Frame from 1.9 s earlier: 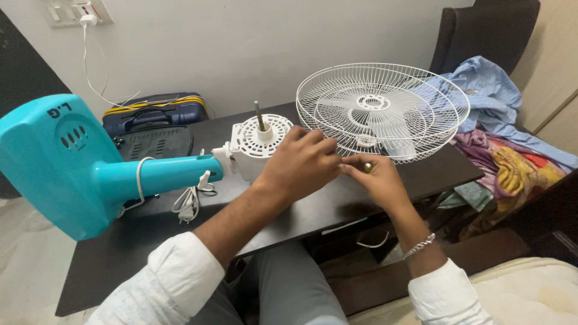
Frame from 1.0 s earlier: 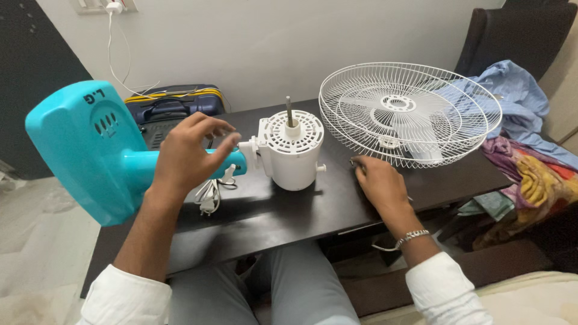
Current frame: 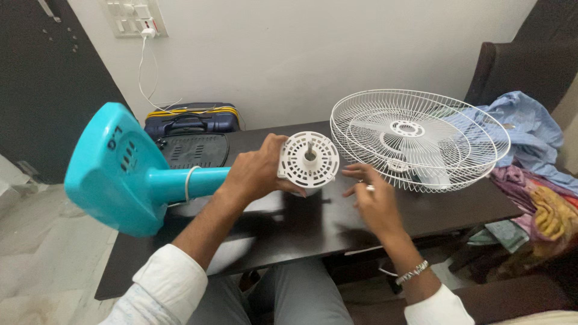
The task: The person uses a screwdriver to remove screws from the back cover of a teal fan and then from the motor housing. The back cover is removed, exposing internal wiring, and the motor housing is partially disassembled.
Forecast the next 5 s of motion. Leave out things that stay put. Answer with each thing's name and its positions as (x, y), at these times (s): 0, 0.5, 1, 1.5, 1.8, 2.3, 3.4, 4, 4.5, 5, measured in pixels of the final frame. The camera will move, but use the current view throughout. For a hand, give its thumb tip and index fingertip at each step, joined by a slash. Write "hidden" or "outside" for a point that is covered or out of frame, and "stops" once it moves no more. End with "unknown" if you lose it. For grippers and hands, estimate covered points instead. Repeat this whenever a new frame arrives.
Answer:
yellow screwdriver: (369, 189) (330, 211) (311, 216) (337, 210) (336, 205) (338, 206) (341, 195) (333, 190) (329, 190) (326, 189)
right hand: (359, 186)/(347, 172) (341, 210)/(342, 201) (317, 225)/(316, 209) (337, 215)/(333, 198) (335, 208)/(331, 191) (335, 207)/(331, 191) (329, 188)/(347, 186) (335, 191)/(333, 190) (348, 193)/(332, 212) (310, 201)/(333, 186)

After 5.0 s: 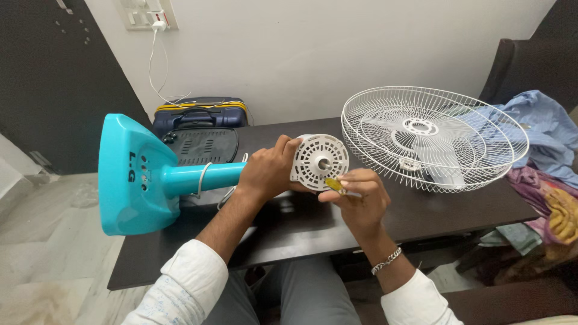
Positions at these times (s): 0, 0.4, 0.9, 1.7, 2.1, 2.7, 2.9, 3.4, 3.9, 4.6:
yellow screwdriver: (337, 186) (332, 181) (329, 185) (334, 184) (327, 180) (328, 182) (331, 183) (335, 181) (333, 190) (333, 181)
right hand: (320, 198)/(344, 183) (333, 185)/(337, 172) (325, 197)/(328, 187) (338, 192)/(339, 176) (320, 188)/(326, 169) (325, 194)/(325, 174) (312, 197)/(322, 174) (336, 185)/(334, 167) (327, 191)/(326, 183) (327, 195)/(338, 176)

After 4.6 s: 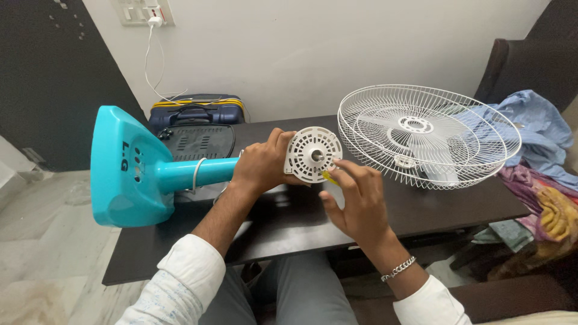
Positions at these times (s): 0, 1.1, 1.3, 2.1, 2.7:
right hand: (323, 192)/(334, 173) (327, 186)/(330, 172) (319, 185)/(329, 161) (320, 183)/(327, 168) (323, 181)/(326, 158)

